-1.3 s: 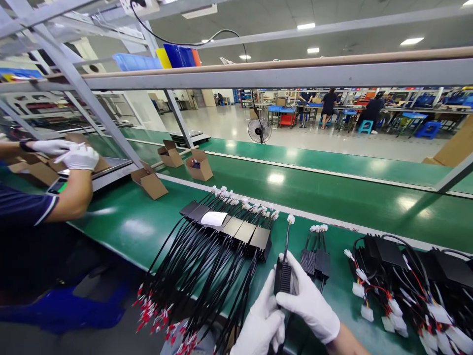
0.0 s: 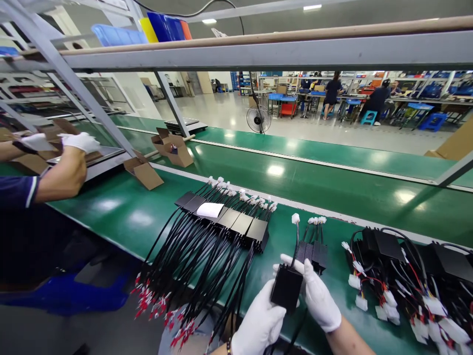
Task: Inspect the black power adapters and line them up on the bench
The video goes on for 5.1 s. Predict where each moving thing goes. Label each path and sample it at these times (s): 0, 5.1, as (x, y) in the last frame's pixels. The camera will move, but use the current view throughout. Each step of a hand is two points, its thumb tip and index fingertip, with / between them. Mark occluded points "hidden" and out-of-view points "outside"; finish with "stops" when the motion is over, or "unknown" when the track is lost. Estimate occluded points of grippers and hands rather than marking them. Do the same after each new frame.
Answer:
left hand: (292, 307)/(288, 288) (384, 251)/(383, 251)
right hand: (303, 262)/(284, 257) outside

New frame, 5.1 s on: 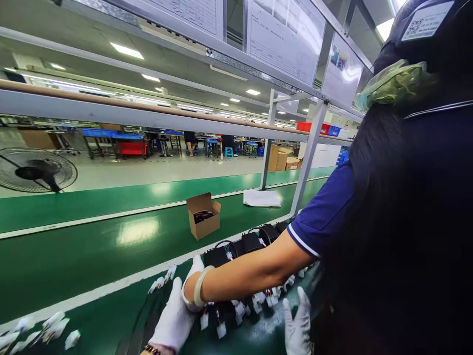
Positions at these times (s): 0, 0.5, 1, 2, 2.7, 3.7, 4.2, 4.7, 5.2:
bunch of black power adapters: (150, 325) (150, 325) (150, 325) (150, 325) (146, 326) (115, 354) stops

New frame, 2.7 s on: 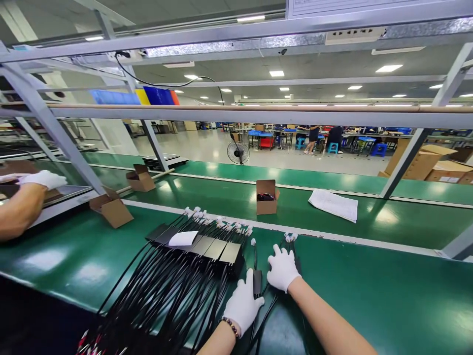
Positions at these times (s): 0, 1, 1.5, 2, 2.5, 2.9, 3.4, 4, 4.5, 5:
bunch of black power adapters: (290, 264) (300, 272) stops
black power adapter with cables: (256, 282) (251, 308) (273, 286) (244, 288) (250, 294) (249, 296) (248, 298) (248, 298) (255, 301) (253, 299)
left hand: (258, 297)/(250, 270) (261, 337)/(270, 315) (152, 286)/(158, 275) (256, 309)/(259, 299) (268, 316)/(271, 294) (264, 327)/(269, 298) (250, 332)/(257, 309) (248, 334)/(257, 323) (259, 336)/(266, 314) (262, 317)/(265, 290)
right hand: (270, 274)/(270, 264) (261, 295)/(266, 271) (275, 272)/(280, 253) (262, 260)/(250, 256) (253, 259)/(269, 235) (242, 265)/(255, 236) (283, 236)/(288, 225) (258, 282)/(256, 288) (269, 277)/(260, 278) (263, 282)/(259, 272)

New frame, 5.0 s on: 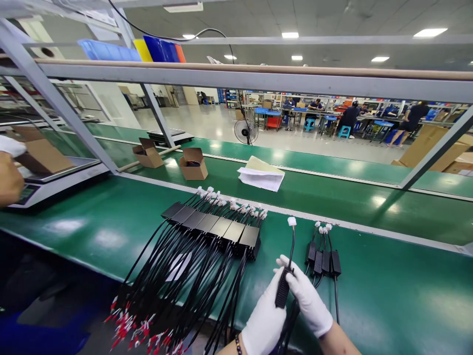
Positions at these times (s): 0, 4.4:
stack of white paper forms: (261, 177) (210, 310)
left hand: (287, 301)/(288, 276) (160, 236)/(179, 232)
right hand: (290, 270)/(282, 258) (255, 296)/(262, 304)

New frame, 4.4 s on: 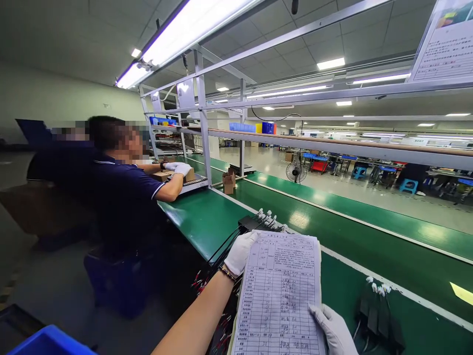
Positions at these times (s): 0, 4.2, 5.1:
stack of white paper forms: (281, 296) (243, 210) (243, 210)
left hand: (259, 232)/(265, 234) (269, 264)/(273, 257) (358, 340)/(358, 306)
right hand: (312, 306)/(313, 322) (349, 296)/(353, 289) (360, 269)/(364, 263)

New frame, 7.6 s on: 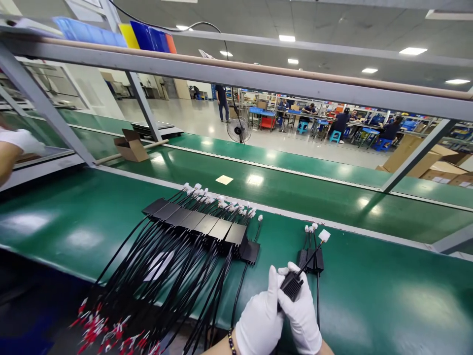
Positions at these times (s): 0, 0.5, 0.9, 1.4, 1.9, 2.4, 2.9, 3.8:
black power adapter with cables: (290, 288) (292, 292) (288, 306) (266, 210) (252, 205) (280, 260) (273, 270) (270, 277)
left hand: (277, 305)/(275, 267) (280, 303)/(284, 275) (285, 314)/(289, 302) (269, 210)/(269, 210) (255, 206)/(254, 209) (269, 253)/(273, 266) (264, 264)/(267, 273) (259, 260)/(272, 281)
right hand: (277, 289)/(290, 267) (295, 287)/(299, 260) (337, 250)/(329, 243) (267, 303)/(251, 308) (265, 323)/(258, 328) (272, 270)/(290, 235) (275, 270)/(277, 244) unknown

